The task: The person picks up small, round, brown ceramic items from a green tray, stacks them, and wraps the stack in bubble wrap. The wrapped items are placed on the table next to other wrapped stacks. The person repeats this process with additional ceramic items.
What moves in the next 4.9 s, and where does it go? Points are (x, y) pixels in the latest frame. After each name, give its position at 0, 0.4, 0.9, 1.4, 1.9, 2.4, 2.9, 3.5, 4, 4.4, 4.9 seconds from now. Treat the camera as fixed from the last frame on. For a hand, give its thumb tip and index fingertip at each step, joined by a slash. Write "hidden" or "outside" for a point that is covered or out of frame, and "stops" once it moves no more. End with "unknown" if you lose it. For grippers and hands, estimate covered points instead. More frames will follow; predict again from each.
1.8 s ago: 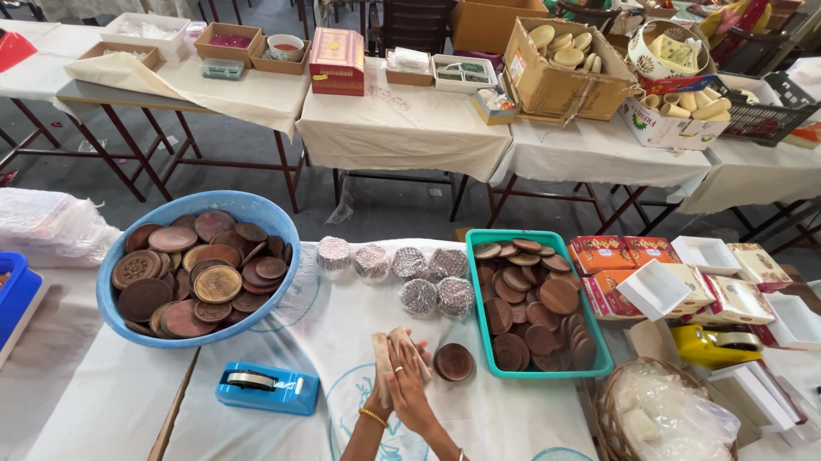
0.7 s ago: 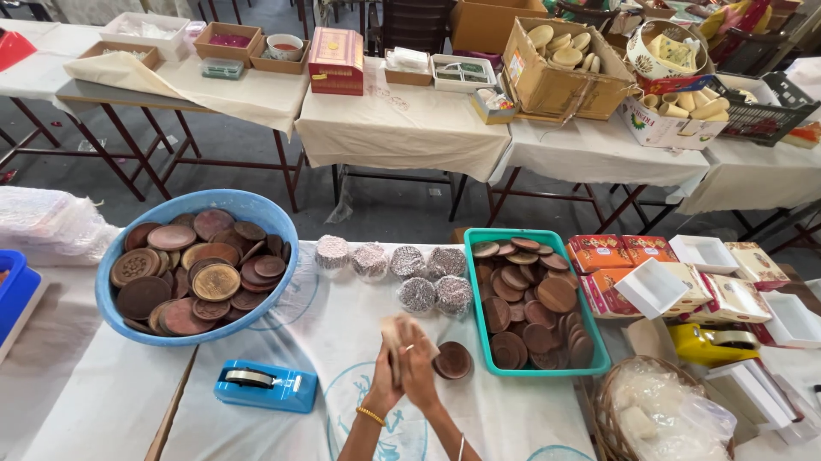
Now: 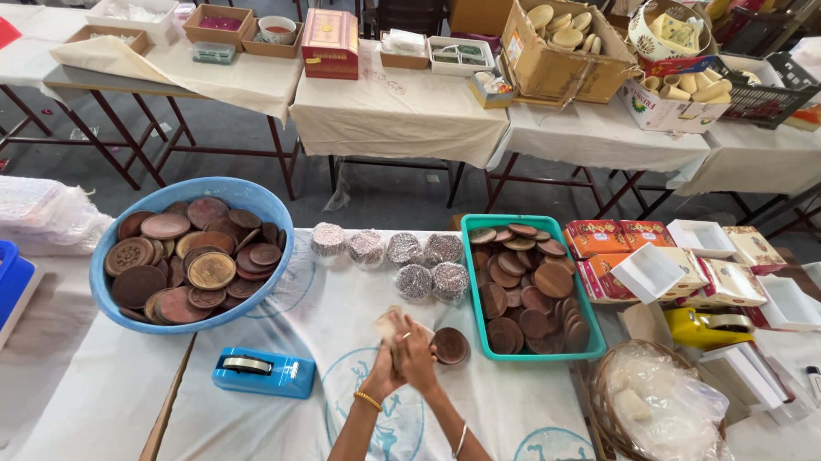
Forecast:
beige wiping cloth: (389, 325) (448, 387) (442, 388) (449, 325) (475, 324) (490, 344) (465, 335) (398, 333) (391, 320) (390, 306) (396, 311)
round brown coaster holder: (395, 355) (409, 345) (413, 335) (411, 327) (404, 324) (409, 337) stops
round brown coaster: (449, 346) (449, 346) (449, 346) (444, 329) (470, 319) (484, 342) (461, 342) (449, 338) stops
round brown coaster: hidden hidden hidden hidden (446, 337) (453, 348) (452, 385) (404, 343) (390, 340) (392, 328) (399, 327)
left hand: (392, 332)/(422, 335) (416, 349)/(391, 326) (423, 365)/(410, 320) (406, 357)/(400, 327) (431, 347)/(425, 328) (451, 359)/(458, 333) (462, 406)/(443, 363) (402, 318)/(431, 316) (384, 328)/(401, 320) (388, 316)/(411, 314) (387, 309)/(410, 300)
right hand: (396, 335)/(391, 315) (447, 359)/(452, 370) (445, 364)/(444, 381) (432, 338)/(456, 310) (453, 326)/(480, 311) (466, 349)/(501, 332) (450, 350)/(474, 319) (408, 337)/(402, 316) (394, 333)/(401, 308) (394, 321)/(396, 299) (402, 320)/(398, 299)

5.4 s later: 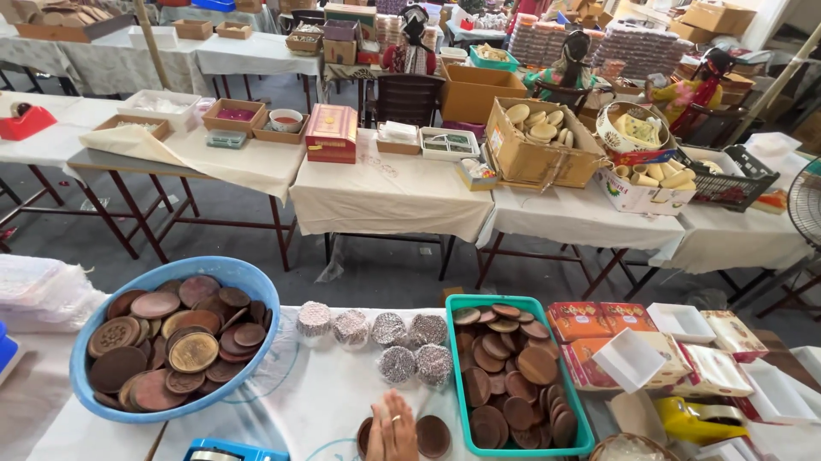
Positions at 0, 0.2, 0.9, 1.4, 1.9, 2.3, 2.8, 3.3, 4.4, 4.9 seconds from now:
beige wiping cloth: hidden hidden hidden hidden (370, 394) (376, 391) (375, 406) (380, 411) (392, 381) (395, 372)
round brown coaster: hidden hidden hidden hidden (363, 403) (364, 388) (374, 382) (384, 388) (386, 398) (384, 390)
left hand: (372, 402)/(395, 386) (384, 392)/(418, 400) (370, 383)/(396, 385) (375, 390)/(407, 396) (378, 391)/(371, 393) (343, 370)/(377, 367) (351, 365)/(383, 359) (359, 367)/(395, 364) (379, 367)/(411, 363) (369, 364)/(400, 357)
right hand: (406, 393)/(404, 384) (386, 398)/(383, 385) (379, 391)/(374, 372) (371, 394)/(377, 371) (380, 400)/(367, 399) (373, 397)/(378, 379) (382, 414)/(371, 389) (382, 419)/(376, 406) (392, 395)/(386, 376) (391, 393)/(388, 370)

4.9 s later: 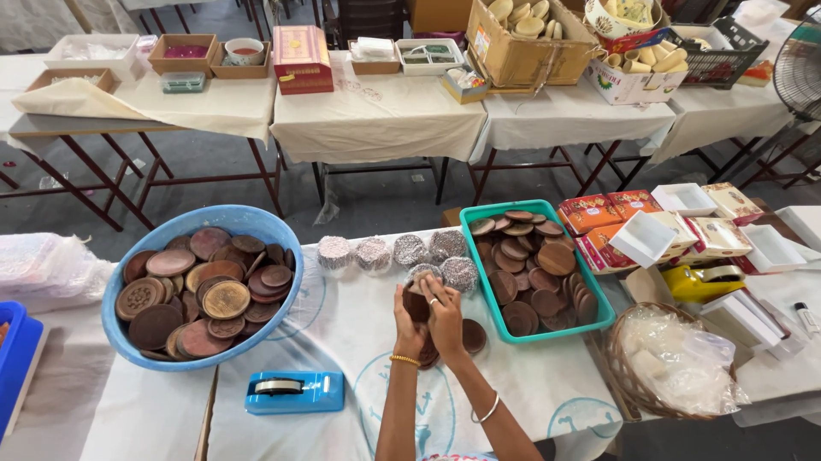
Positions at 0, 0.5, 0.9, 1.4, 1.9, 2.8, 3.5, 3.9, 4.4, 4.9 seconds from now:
beige wiping cloth: (426, 284) (422, 286) (423, 286) (426, 289) (424, 289) hidden (434, 311) (434, 285) (439, 299) (442, 305)
left hand: (398, 284)/(424, 274) (395, 282)/(420, 271) (404, 282)/(433, 274) (402, 287)/(428, 280) (404, 287)/(429, 281) (400, 290)/(428, 297) (396, 285)/(403, 291) (420, 286)/(419, 291) (412, 287)/(414, 290) (399, 288)/(407, 287)
right hand: (426, 303)/(419, 283) (431, 309)/(423, 285) (433, 307)/(425, 282) (433, 308)/(428, 284) (434, 309)/(426, 285) (433, 302)/(418, 291) (429, 301)/(428, 281) (439, 288)/(436, 268) (440, 295)/(443, 275) (435, 301)/(440, 283)

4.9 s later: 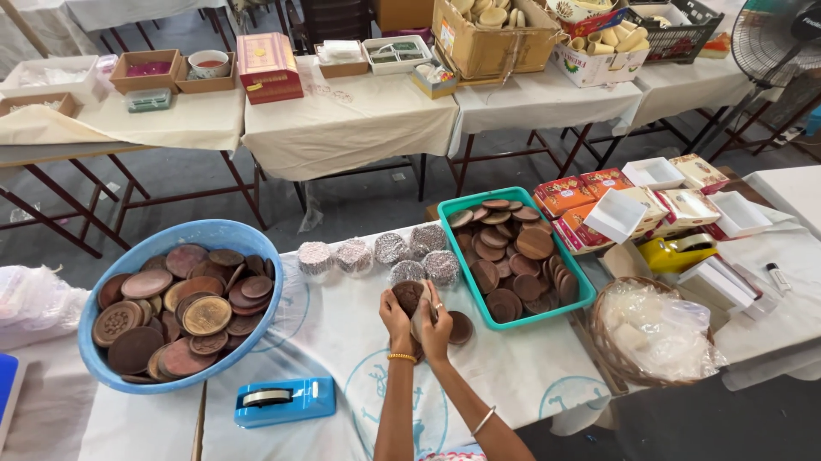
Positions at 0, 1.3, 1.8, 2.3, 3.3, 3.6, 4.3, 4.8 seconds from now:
beige wiping cloth: (430, 302) (404, 288) (405, 290) (414, 333) (441, 350) (467, 332) (471, 351) (453, 331)
round brown coaster: (457, 328) (457, 328) (457, 328) (457, 328) (457, 328) (451, 332) (472, 342) (476, 354)
round brown coaster: (408, 298) (403, 311) (403, 313) (393, 318) (418, 345) stops
left hand: (387, 289)/(395, 287) (391, 292)/(418, 278) (392, 293)/(419, 283) (378, 298)/(383, 302) (417, 346)/(406, 324) (421, 358)/(418, 337) (416, 329)/(415, 321) (412, 331)/(411, 323)
right hand: (422, 299)/(426, 281) (406, 301)/(399, 279) (407, 302)/(399, 280) (422, 329)/(420, 323) (432, 343)/(439, 352) (457, 334)/(473, 325) (462, 355)/(482, 337) (443, 341)/(460, 315)

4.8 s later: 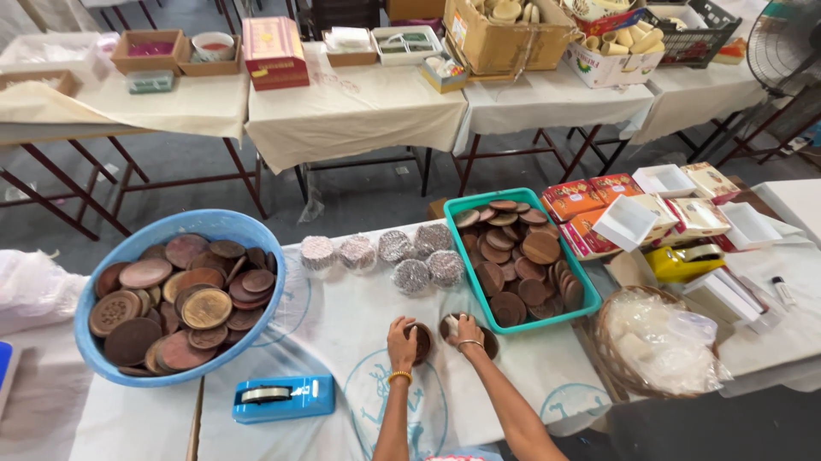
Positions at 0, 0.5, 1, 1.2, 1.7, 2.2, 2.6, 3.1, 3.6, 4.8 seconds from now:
beige wiping cloth: (453, 328) (437, 321) hidden hidden hidden hidden hidden hidden hidden hidden
round brown coaster: (453, 328) (421, 326) (420, 316) (410, 312) (407, 307) (406, 306) (418, 307) (405, 304) (421, 308) (409, 303)
left hand: (414, 326)/(413, 318) (407, 306)/(421, 308) (382, 304)/(417, 287) (379, 298)/(416, 284) (372, 297)/(409, 277) (381, 291)/(415, 278) (372, 296)/(419, 280) (375, 289)/(412, 297) (420, 295)/(421, 291) (411, 308)/(413, 298)
right hand: (443, 338)/(461, 312) (431, 319)/(443, 311) (401, 325)/(402, 300) (410, 310)/(410, 286) (412, 306)/(414, 281) (403, 303)/(408, 277) (395, 328)/(388, 305) (396, 301)/(392, 291) (431, 285)/(426, 286) (411, 292)/(399, 287)

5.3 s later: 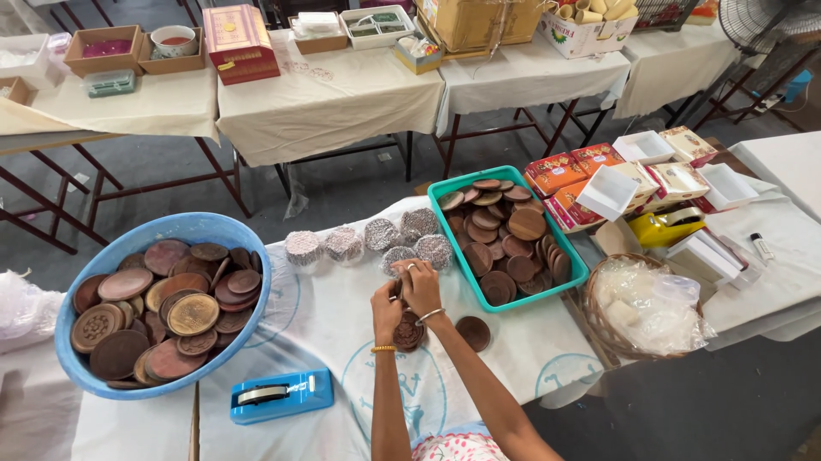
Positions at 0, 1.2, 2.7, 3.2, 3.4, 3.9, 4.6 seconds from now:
round brown coaster: (399, 291) (384, 292) (409, 300) (381, 306) (395, 305) (381, 310) (392, 315)
left hand: (397, 296)/(401, 281) (360, 277)/(387, 274) (371, 293)/(411, 279) (351, 298)/(377, 273) (361, 295)/(391, 275) (350, 298)/(377, 277) (367, 296)/(400, 282)
right hand: (398, 267)/(392, 266) (397, 292)/(389, 275) (389, 315)/(377, 305) (391, 327)/(387, 302) (382, 327)/(362, 314) (375, 339)/(364, 317) (377, 324)/(371, 298)

